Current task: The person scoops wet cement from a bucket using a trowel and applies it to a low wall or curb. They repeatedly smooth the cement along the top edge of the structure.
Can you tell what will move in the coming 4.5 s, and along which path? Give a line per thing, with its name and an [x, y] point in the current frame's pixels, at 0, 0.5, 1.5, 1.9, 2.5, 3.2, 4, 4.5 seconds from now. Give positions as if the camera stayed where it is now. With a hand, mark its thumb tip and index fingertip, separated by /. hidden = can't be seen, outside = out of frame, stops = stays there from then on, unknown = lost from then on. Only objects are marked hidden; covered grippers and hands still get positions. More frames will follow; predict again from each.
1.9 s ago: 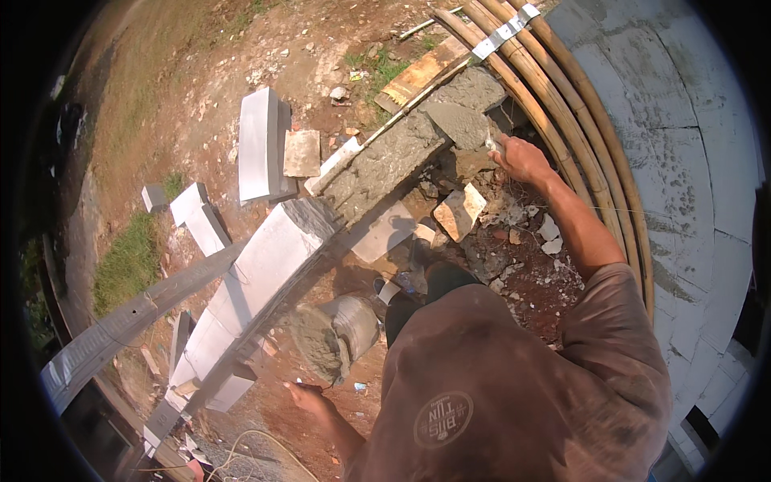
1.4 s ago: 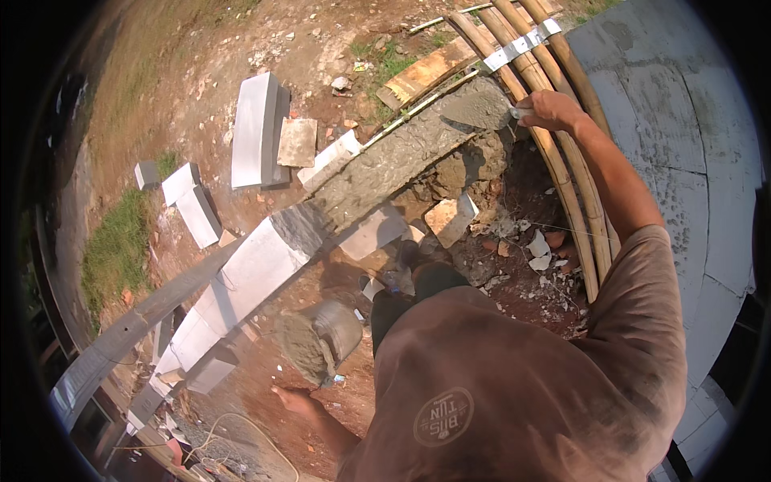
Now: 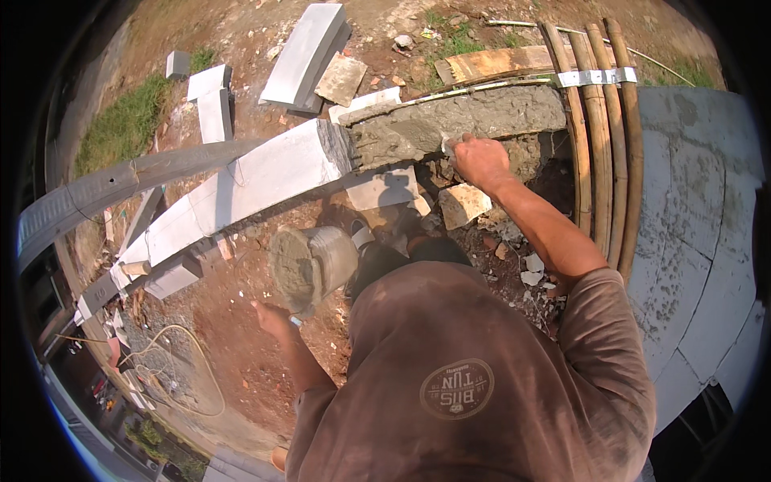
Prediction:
metal trowel with white handle: [426, 136] [415, 132] [449, 134] [524, 124] [545, 115] [200, 321] [179, 328] [260, 285]
white cement-crusted bucket: [311, 266] [305, 272] [304, 269] [303, 265] [302, 264] [274, 303] [257, 286] [252, 309]
left hand: [253, 301]/[272, 309] [253, 309]/[273, 316] [248, 304]/[268, 310] [247, 302]/[265, 308] [244, 301]/[264, 308] [241, 308]/[245, 302] [260, 329]/[255, 316] [220, 316]/[235, 315]
right hand: [464, 160]/[460, 149] [460, 155]/[451, 136] [490, 156]/[495, 143] [558, 148]/[565, 138] [568, 145]/[577, 139] [251, 314]/[232, 295] [221, 354]/[218, 333] [293, 300]/[297, 282]

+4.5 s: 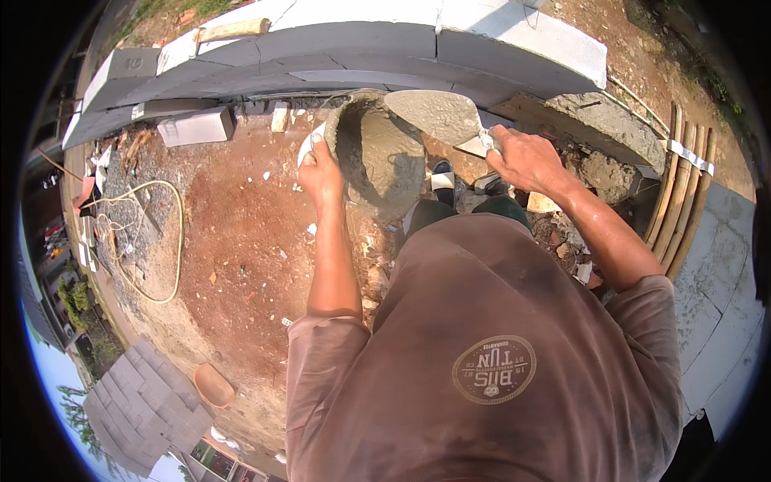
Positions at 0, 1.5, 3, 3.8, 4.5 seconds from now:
metal trowel with white handle: [443, 118] [606, 120] [586, 117] [584, 117] [618, 104]
white cement-crusted bucket: [367, 153] [442, 134] [430, 132] [441, 126] [442, 149]
left hand: [318, 138]/[329, 153] [377, 127]/[370, 135] [358, 132]/[360, 139] [376, 122]/[378, 132] [379, 158]/[390, 168]
right hand: [487, 152]/[494, 140] [603, 165]/[610, 150] [590, 165]/[592, 146] [603, 163]/[600, 144] [638, 144]/[637, 128]

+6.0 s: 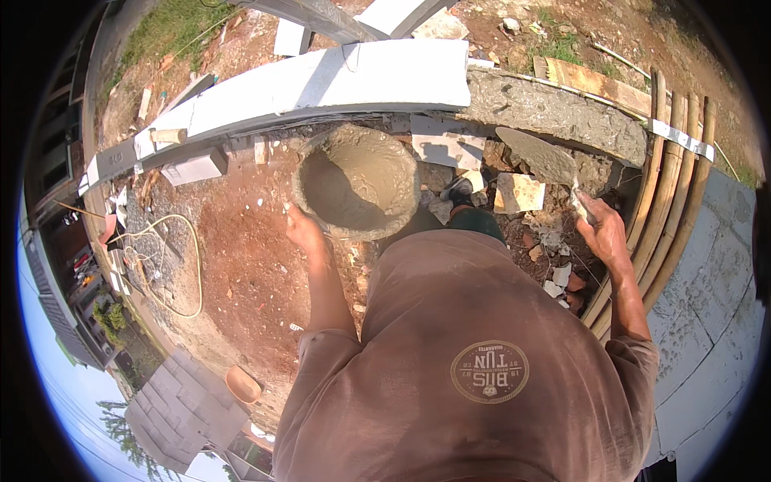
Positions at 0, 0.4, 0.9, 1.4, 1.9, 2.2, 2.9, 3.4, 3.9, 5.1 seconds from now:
metal trowel with white handle: [546, 161] [365, 144] [373, 156] [359, 207] [561, 149] [566, 108] [588, 133] [625, 146] [492, 175] [257, 252]
white cement-crusted bucket: [357, 181] [340, 189] [322, 191] [351, 178] [356, 186] [356, 193] [372, 191] [375, 186] [372, 183] [252, 216]
left hand: [288, 204]/[304, 204] [292, 177]/[308, 184] [280, 202]/[297, 202] [267, 213]/[280, 201] [282, 212]/[292, 208] [284, 217]/[303, 216] [299, 213]/[314, 215] [301, 207]/[317, 209] [299, 198]/[319, 212] [185, 243]/[202, 222]
right hand: [577, 215]/[577, 189] [400, 180]/[386, 156] [407, 182]/[396, 162] [397, 229]/[385, 212] [601, 193]/[590, 163] [592, 158]/[590, 133] [596, 165]/[602, 156] [629, 181]/[634, 172] [545, 226]/[546, 209] [294, 246]/[296, 239]

